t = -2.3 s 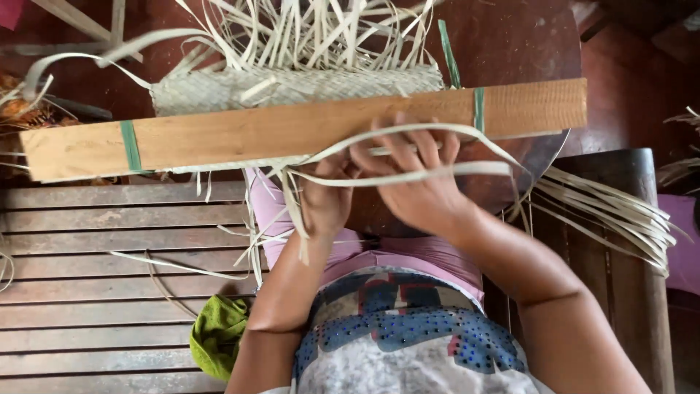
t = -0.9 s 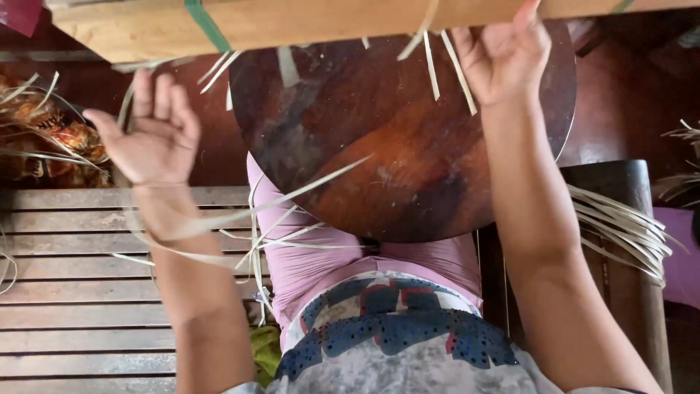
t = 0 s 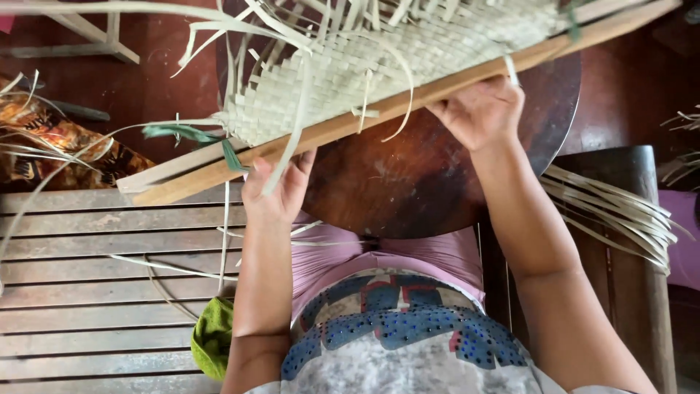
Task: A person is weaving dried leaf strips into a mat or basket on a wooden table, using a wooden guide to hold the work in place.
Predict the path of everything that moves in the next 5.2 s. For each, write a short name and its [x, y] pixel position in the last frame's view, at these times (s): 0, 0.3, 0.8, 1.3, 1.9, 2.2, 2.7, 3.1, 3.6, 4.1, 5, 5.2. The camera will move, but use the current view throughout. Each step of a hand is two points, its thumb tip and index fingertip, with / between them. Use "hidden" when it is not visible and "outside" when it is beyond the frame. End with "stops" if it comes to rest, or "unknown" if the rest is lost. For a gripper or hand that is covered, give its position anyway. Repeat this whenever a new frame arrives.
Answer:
woven leaf-strip piece in wooden clamp: [383, 68] [370, 90] [310, 80] [392, 128] [401, 119] [404, 121] [419, 118] [430, 105] [428, 106] [409, 119] [406, 124] [406, 124]
left hand: [259, 164]/[275, 142] [274, 182]/[294, 160] [239, 176]/[246, 145] [289, 238]/[309, 217] [310, 229]/[298, 213] [323, 214]/[291, 211] [328, 195]/[291, 161] [334, 152]/[281, 121] [303, 126]/[276, 129] [317, 242]/[302, 218] [284, 206]/[286, 183] [255, 248]/[274, 269]
right hand: [471, 85]/[468, 70] [449, 90]/[452, 78] [451, 33]/[436, 33] [482, 101]/[470, 99] [479, 81]/[473, 102] [480, 92]/[481, 122] [419, 146]/[419, 118] [360, 163]/[359, 148] [375, 157]/[379, 140] [440, 144]/[440, 125] [435, 196]/[439, 177] [481, 203]/[489, 193]

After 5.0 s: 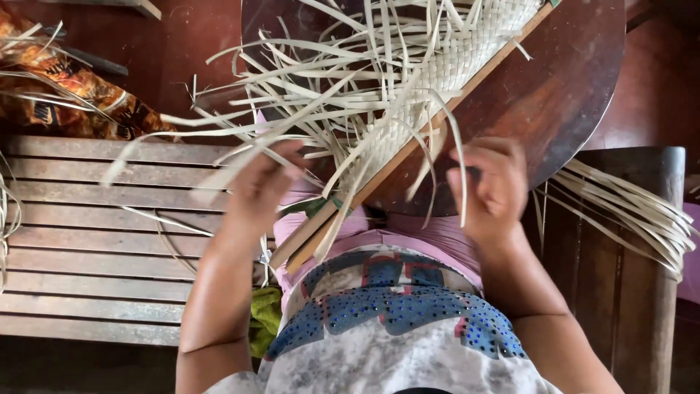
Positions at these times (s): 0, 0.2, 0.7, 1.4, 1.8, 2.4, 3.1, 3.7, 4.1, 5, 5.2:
woven leaf-strip piece in wooden clamp: [429, 90] [429, 90] [447, 82] [443, 83] [433, 88] [446, 85] [450, 80] [462, 79] stops
left hand: [296, 166]/[301, 143] [264, 204]/[281, 227] [351, 185]/[345, 184] [350, 188]/[340, 177] [224, 183]/[225, 197] [329, 223]/[325, 184] [331, 214]/[322, 171] [340, 213]/[319, 165] [342, 212]/[327, 166] stops
right hand: [452, 170]/[458, 150] [501, 177]/[512, 166] [369, 226]/[350, 165] [377, 197]/[369, 177] [418, 175]/[416, 152] [401, 171]/[409, 146] [553, 145]/[548, 133] [439, 115]/[446, 115] [437, 116]/[444, 116] [432, 123]/[440, 120] [433, 125]/[440, 121]

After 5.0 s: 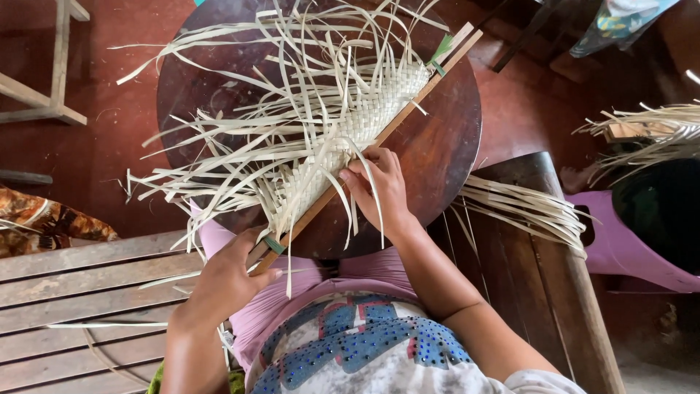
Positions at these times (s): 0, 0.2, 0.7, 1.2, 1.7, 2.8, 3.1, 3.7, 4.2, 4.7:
woven leaf-strip piece in wooden clamp: [350, 134] [351, 136] [338, 148] [336, 143] [341, 142] [338, 146] [336, 143] [339, 143] stops
left hand: [280, 272]/[263, 231] [281, 274]/[259, 234] [240, 234]/[239, 212] [258, 202]/[252, 167] [260, 177]/[260, 171] [269, 211]/[268, 207] [267, 201]/[271, 201] [273, 214]/[273, 204] [283, 226]/[273, 215] [278, 221]/[270, 214]
right hand: [343, 175]/[350, 171] [345, 176]/[351, 172] [382, 196]/[377, 182] [309, 223]/[306, 209] [319, 233]/[306, 228] [291, 199]/[280, 182] [290, 195]/[286, 194] [309, 194]/[306, 194] [302, 198]/[300, 199] [298, 204]/[294, 201]

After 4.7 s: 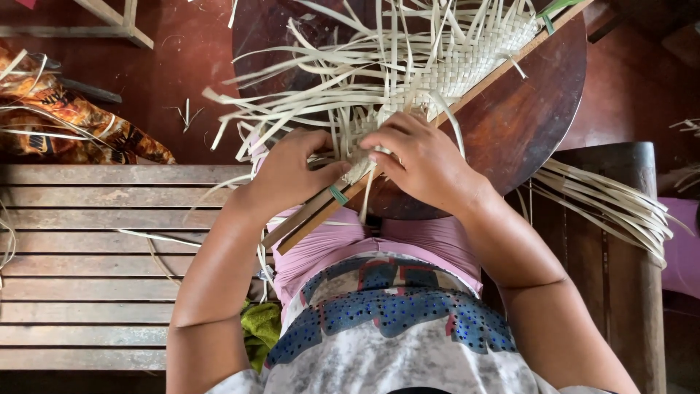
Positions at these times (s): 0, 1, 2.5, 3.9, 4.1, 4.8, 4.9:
left hand: [346, 167]/[338, 158] [342, 181]/[336, 153] [338, 165]/[338, 170] [340, 150]/[343, 144] [352, 158]/[344, 143] [347, 144]/[341, 138] [344, 144]/[340, 136]
right hand: [371, 152]/[367, 147] [360, 185]/[359, 179] [343, 152]/[346, 151] [379, 159]/[373, 164] [374, 149]/[373, 150] [360, 135]/[355, 131] [360, 133]/[354, 129]

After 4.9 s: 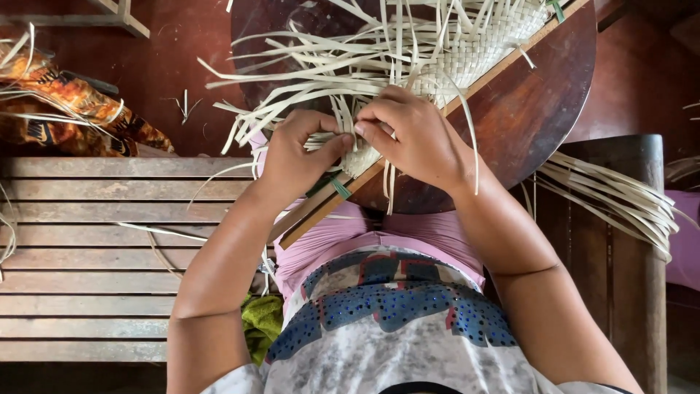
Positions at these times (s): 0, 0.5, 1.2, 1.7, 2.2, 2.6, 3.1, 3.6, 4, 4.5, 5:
left hand: [347, 136]/[342, 128] [346, 157]/[342, 146] [351, 158]/[351, 147] [347, 162]/[343, 170] [351, 162]/[340, 163] [350, 152]/[340, 153] [348, 151]/[329, 159] [353, 154]/[336, 160] [347, 151]/[331, 155] [348, 156]/[333, 156] [353, 165]/[352, 164]
right hand: [363, 125]/[357, 121] [350, 138]/[352, 134] [310, 168]/[295, 169] [362, 153]/[353, 149] [351, 126]/[355, 130] [366, 114]/[356, 119] [354, 122]/[352, 125] [355, 185]/[359, 182] [442, 156]/[423, 163] [366, 142]/[363, 134] [423, 191]/[426, 161]

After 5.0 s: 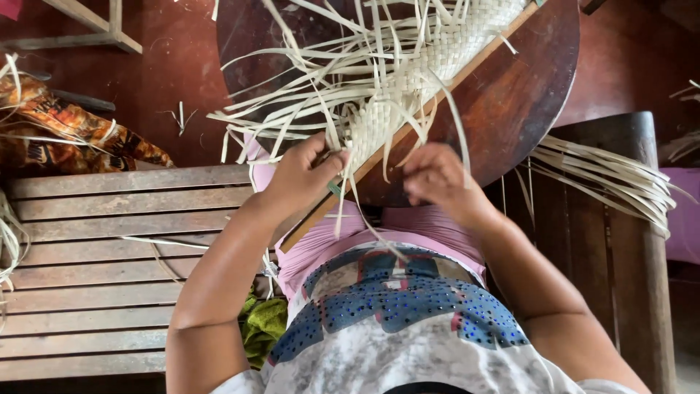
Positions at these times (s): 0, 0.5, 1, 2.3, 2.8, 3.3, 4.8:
woven leaf-strip piece in wooden clamp: [422, 72] [413, 64] [439, 71] [428, 62] [425, 64] [410, 72] [417, 69]
left hand: [342, 161]/[341, 160] [374, 172]/[362, 170] [401, 178]/[389, 175] [371, 158]/[365, 159] [363, 164]/[356, 164] [355, 171]/[353, 161] [355, 166]/[350, 164]
right hand: [413, 182]/[414, 152] [402, 156]/[418, 117] [407, 168]/[423, 140] [672, 169]/[632, 161] [351, 138]/[351, 130] [362, 164]/[367, 148] [362, 146]/[361, 143]

